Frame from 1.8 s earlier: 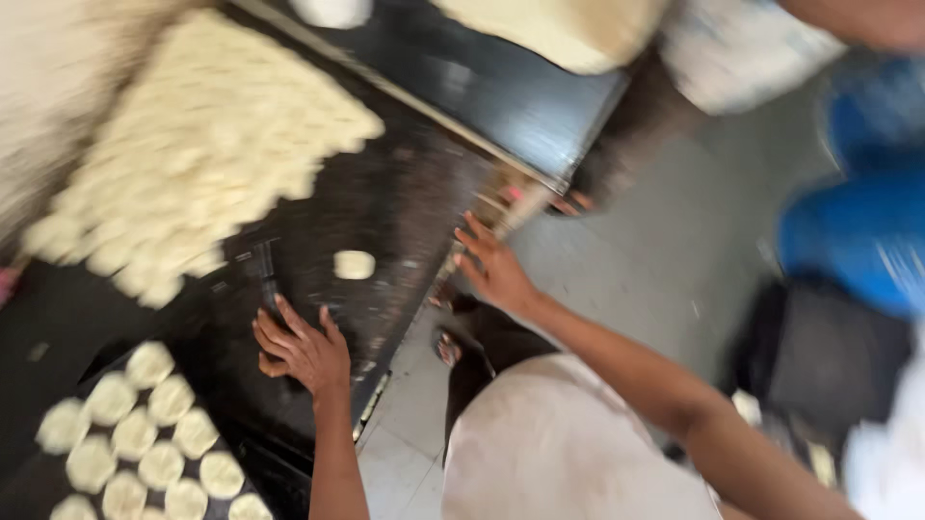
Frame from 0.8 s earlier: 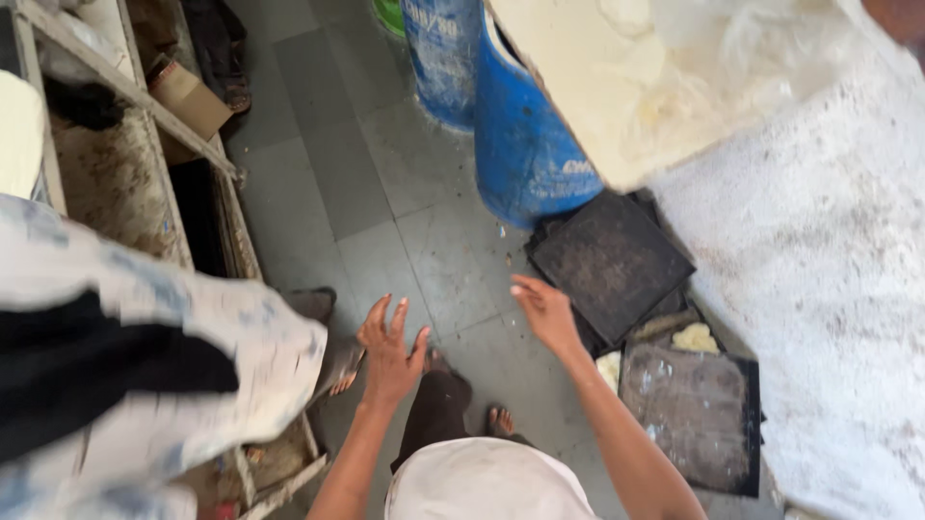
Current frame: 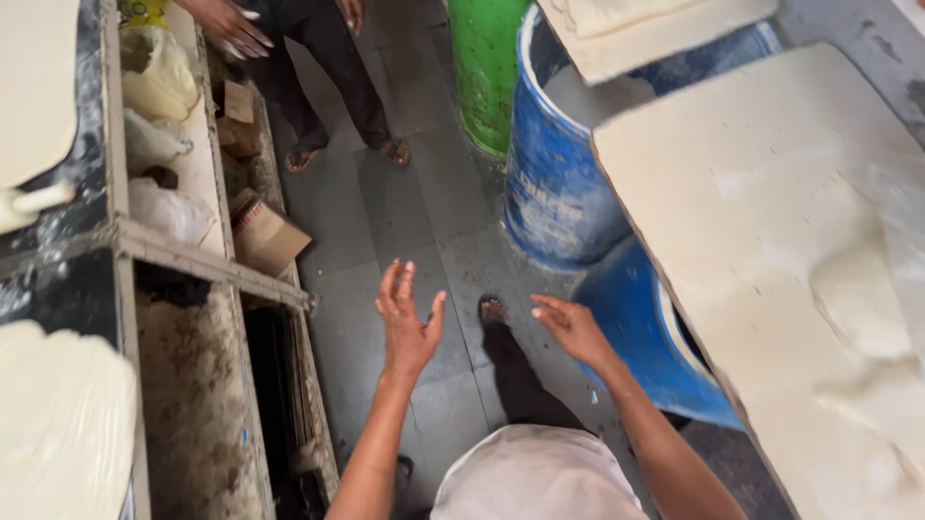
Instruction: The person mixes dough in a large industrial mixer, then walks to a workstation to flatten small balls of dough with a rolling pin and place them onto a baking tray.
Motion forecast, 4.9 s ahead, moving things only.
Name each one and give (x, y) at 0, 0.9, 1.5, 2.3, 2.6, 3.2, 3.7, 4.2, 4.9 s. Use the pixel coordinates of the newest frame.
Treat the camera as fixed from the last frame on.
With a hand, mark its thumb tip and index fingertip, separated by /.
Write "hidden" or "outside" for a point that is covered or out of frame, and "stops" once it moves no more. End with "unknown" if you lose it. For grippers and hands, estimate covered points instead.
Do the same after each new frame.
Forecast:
left hand: (444, 297)/(409, 266) outside outside outside outside outside outside outside outside
right hand: (538, 316)/(535, 297) outside outside outside outside outside outside outside outside

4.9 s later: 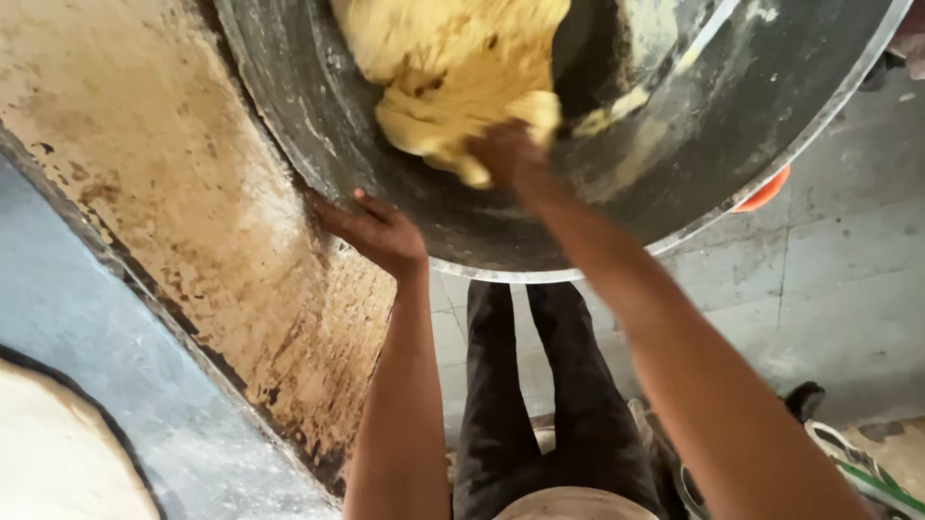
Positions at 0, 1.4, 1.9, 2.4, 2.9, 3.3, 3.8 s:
large mass of yellow dough: (455, 79) (496, 70) (489, 88) (474, 110) (443, 103) (414, 101) (482, 63)
right hand: (452, 150)/(436, 138) (496, 152)/(486, 136) (478, 155)/(452, 138) (421, 99)/(406, 81) (387, 99)/(377, 79) (485, 209)/(496, 209) (480, 232)/(470, 224)

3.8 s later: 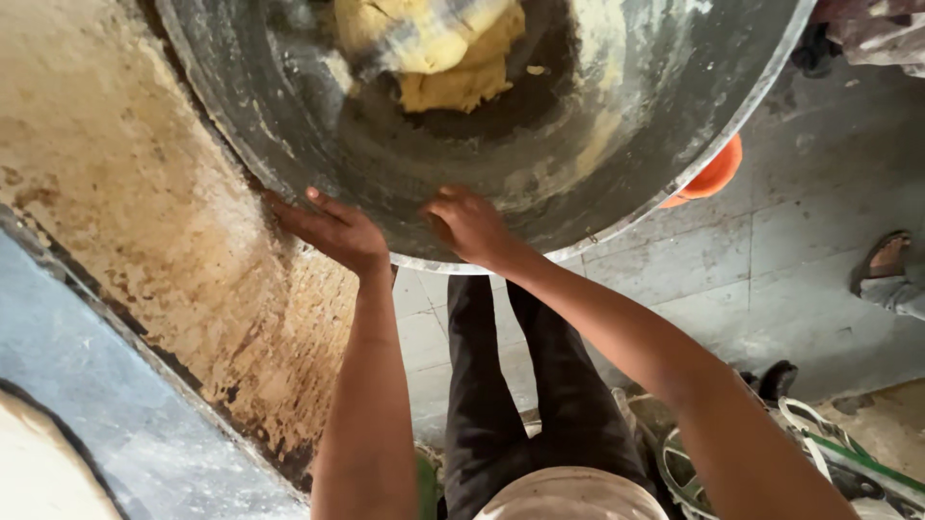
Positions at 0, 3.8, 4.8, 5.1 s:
large mass of yellow dough: (434, 46) (434, 46) (438, 58) (440, 69)
left hand: (311, 191)/(267, 192) (332, 134)/(277, 119) (310, 180)/(257, 192) (312, 180)/(260, 189)
right hand: (437, 221)/(426, 214) outside (475, 154)/(472, 127) (378, 146)/(378, 101)

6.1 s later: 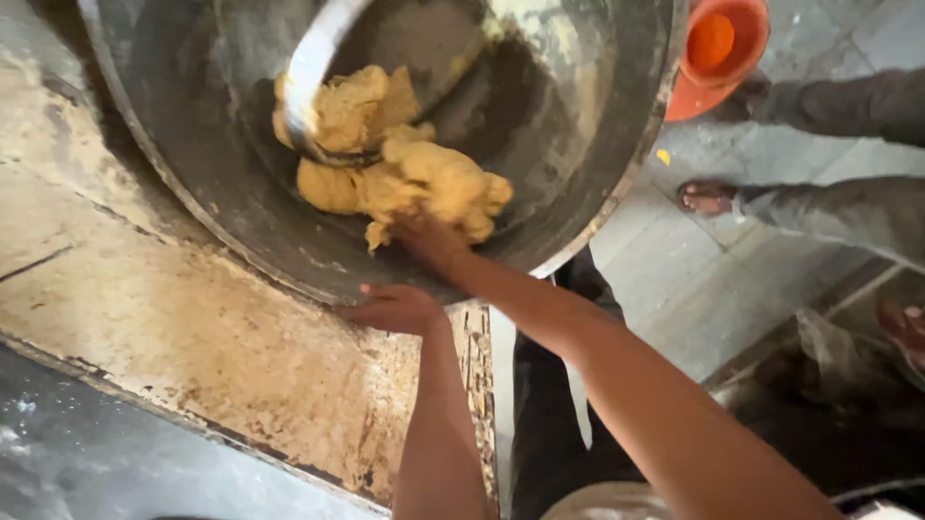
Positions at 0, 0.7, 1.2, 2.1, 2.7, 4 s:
large mass of yellow dough: (390, 159) (388, 148) (393, 138) (403, 119) (430, 154) (303, 181)
right hand: (426, 248)/(381, 246) (326, 141)/(338, 127) unknown

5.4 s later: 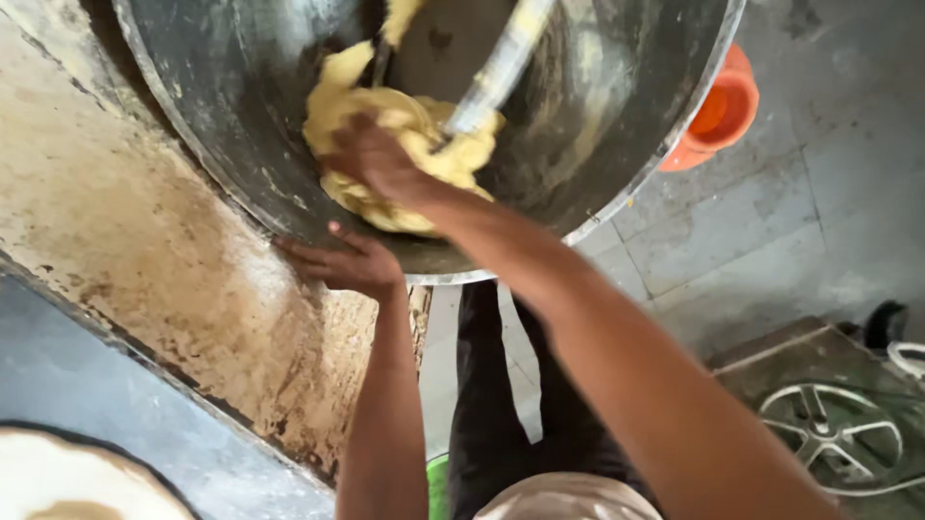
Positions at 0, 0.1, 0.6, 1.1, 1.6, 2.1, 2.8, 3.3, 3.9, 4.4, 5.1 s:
large mass of yellow dough: (397, 152) (388, 144) (349, 74) (349, 74) (388, 139) (361, 218) (361, 218) (361, 218) hidden hidden hidden
left hand: (337, 230)/(289, 241) (344, 221)/(295, 228) (400, 208)/(375, 179) (412, 206)/(382, 184) (358, 225)/(328, 201) (476, 418)/(447, 397) outside outside outside outside outside
right hand: (351, 171)/(343, 163) (315, 170)/(313, 164) (464, 213)/(453, 205) (509, 225)/(516, 204) (388, 232)/(365, 209) (572, 269)/(575, 249) (467, 418)/(474, 406) (462, 463)/(458, 442) outside outside outside

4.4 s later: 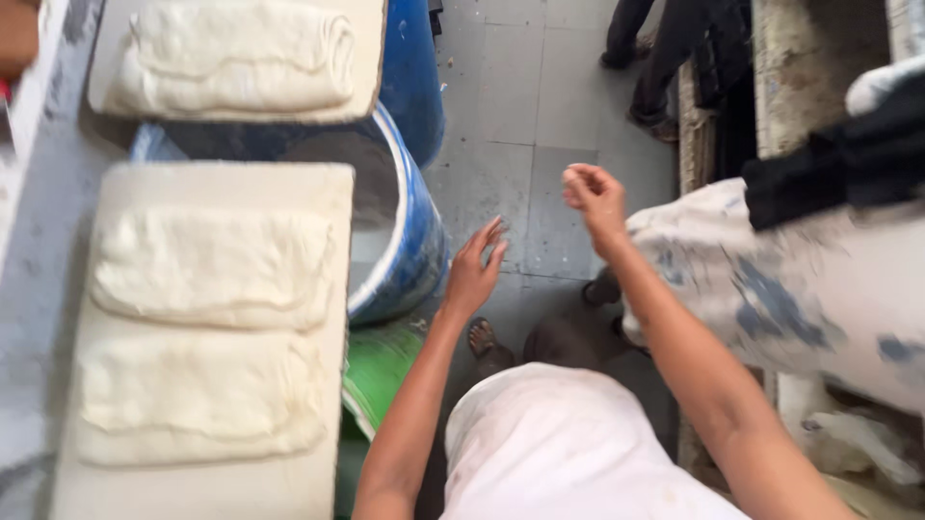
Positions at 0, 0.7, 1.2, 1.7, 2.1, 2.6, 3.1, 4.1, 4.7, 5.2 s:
left hand: (502, 252)/(496, 225) outside outside outside outside outside outside outside outside outside
right hand: (570, 182)/(569, 177) outside outside outside outside outside outside outside outside outside

